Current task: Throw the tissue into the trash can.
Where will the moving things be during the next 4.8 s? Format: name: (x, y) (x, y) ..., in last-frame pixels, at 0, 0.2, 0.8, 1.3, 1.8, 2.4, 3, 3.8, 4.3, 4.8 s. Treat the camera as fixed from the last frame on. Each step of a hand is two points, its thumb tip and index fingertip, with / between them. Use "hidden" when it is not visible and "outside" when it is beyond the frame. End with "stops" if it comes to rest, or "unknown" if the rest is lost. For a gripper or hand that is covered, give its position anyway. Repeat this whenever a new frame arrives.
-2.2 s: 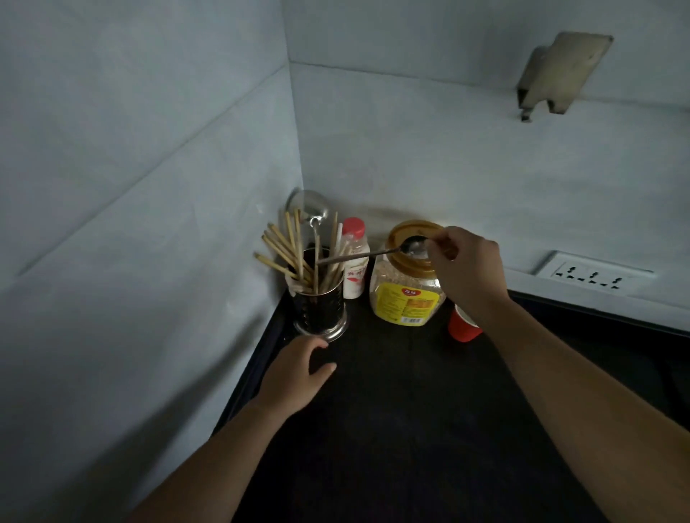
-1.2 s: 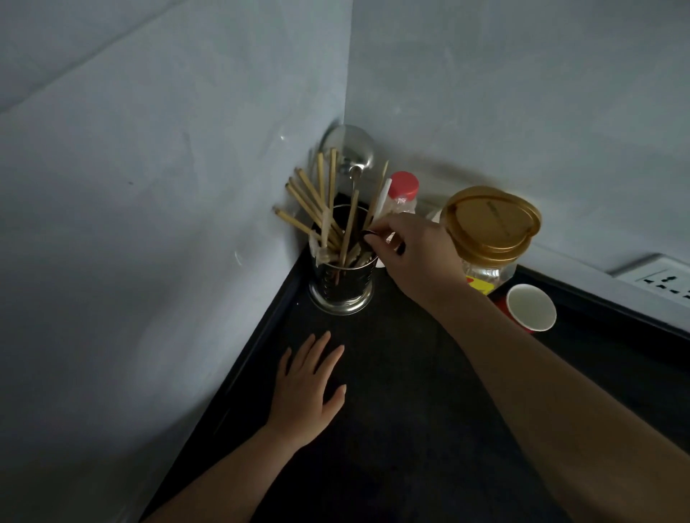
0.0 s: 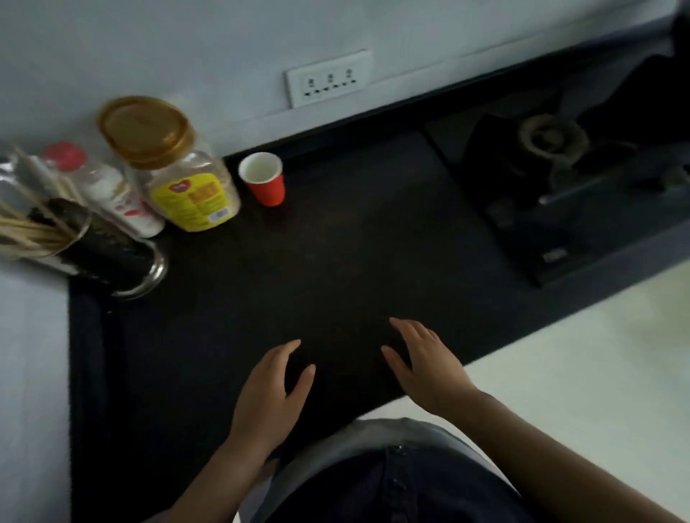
left hand: (313, 366)/(302, 336) (445, 373)/(444, 347) outside outside outside outside outside outside outside outside
right hand: (382, 344)/(389, 312) (535, 393)/(528, 364) outside outside outside outside outside outside outside outside

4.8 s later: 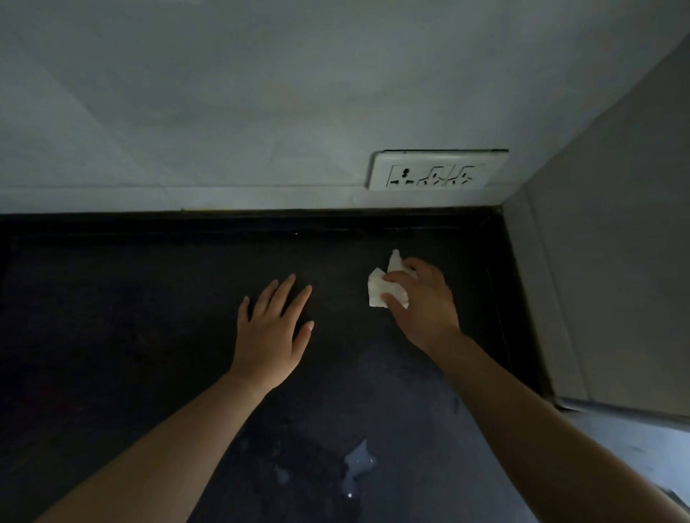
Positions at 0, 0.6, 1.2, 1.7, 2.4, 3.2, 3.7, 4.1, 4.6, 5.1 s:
larger crumpled white tissue: (384, 289) (370, 318) outside outside hidden hidden hidden hidden outside outside
smaller crumpled white tissue: (398, 264) (383, 293) hidden hidden hidden hidden hidden hidden hidden hidden
left hand: (310, 322)/(306, 291) (310, 323)/(307, 288) outside/(327, 509) outside unknown
right hand: (384, 296)/(383, 275) (374, 323)/(381, 289) outside outside unknown

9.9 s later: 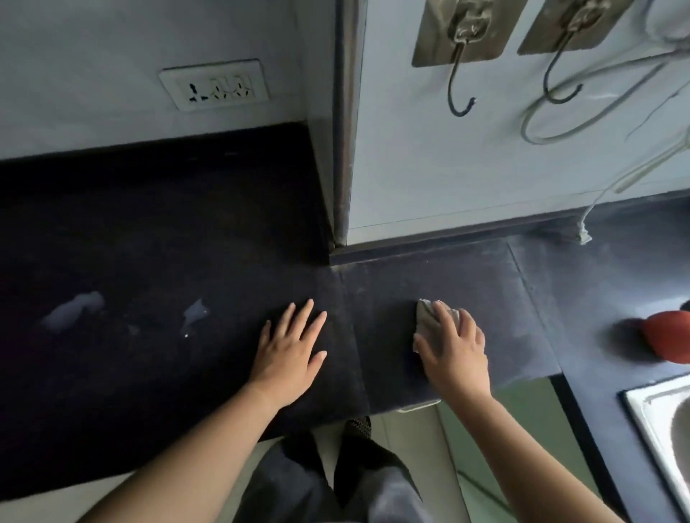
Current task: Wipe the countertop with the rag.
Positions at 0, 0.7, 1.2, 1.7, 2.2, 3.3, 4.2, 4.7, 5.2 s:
gray rag: (433, 325) (336, 336) (235, 306) (209, 303) (195, 296) (162, 330) (189, 324) (171, 323) (137, 298)
left hand: (325, 349)/(324, 309) (260, 347)/(259, 308) (93, 396)/(109, 358) (94, 397)/(110, 360) (95, 395)/(110, 359) (92, 397)/(109, 360) (88, 397)/(109, 360) (84, 393)/(105, 356) (4, 376)/(2, 348)
right hand: (418, 334)/(438, 301) (318, 340)/(326, 312) (201, 316)/(214, 287) (176, 299)/(193, 282) (167, 291)/(182, 274) (130, 328)/(140, 307) (159, 325)/(173, 303) (140, 322)/(153, 300) (105, 293)/(121, 272)

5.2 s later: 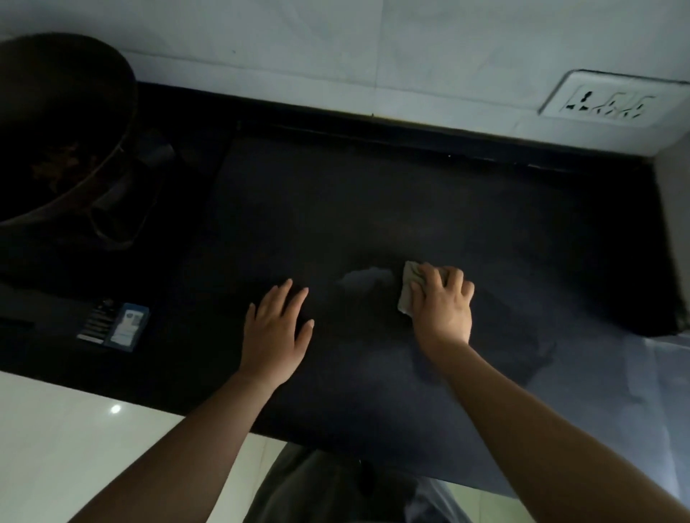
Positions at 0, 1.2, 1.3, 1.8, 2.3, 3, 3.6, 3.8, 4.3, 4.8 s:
gray rag: (415, 287) (356, 271) (347, 289) (347, 268) (346, 291) (386, 287) (415, 291) (357, 342) (443, 353) (491, 404)
left hand: (309, 321)/(302, 290) (307, 321)/(302, 292) (308, 320)/(302, 292) (295, 333)/(294, 303) (280, 349)/(284, 316) (282, 349)/(287, 316) (307, 369)/(306, 330) (305, 369)/(306, 329) (311, 374)/(306, 334) (354, 432)/(334, 385)
right hand: (418, 280)/(426, 261) (356, 264)/(360, 245) (346, 285)/(348, 265) (348, 260)/(354, 242) (347, 287)/(352, 268) (390, 282)/(401, 264) (421, 287)/(433, 271) (355, 343)/(364, 323) (448, 350)/(463, 332) (497, 402)/(506, 377)

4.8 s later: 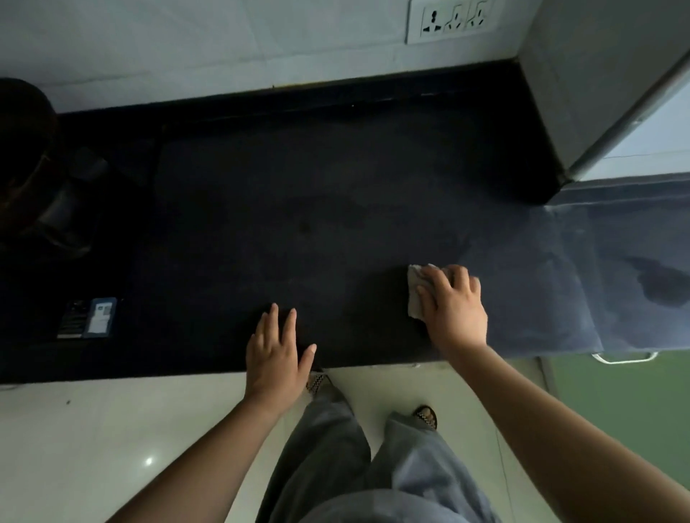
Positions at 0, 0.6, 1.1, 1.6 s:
gray rag: (422, 289) (395, 319) (400, 343) (642, 427)
left hand: (313, 345)/(291, 315) (302, 351)/(290, 314) (308, 357)/(304, 316) (543, 389)/(524, 343)
right hand: (424, 284)/(429, 264) (398, 316)/(405, 295) (408, 338)/(416, 323) (661, 421)/(663, 409)

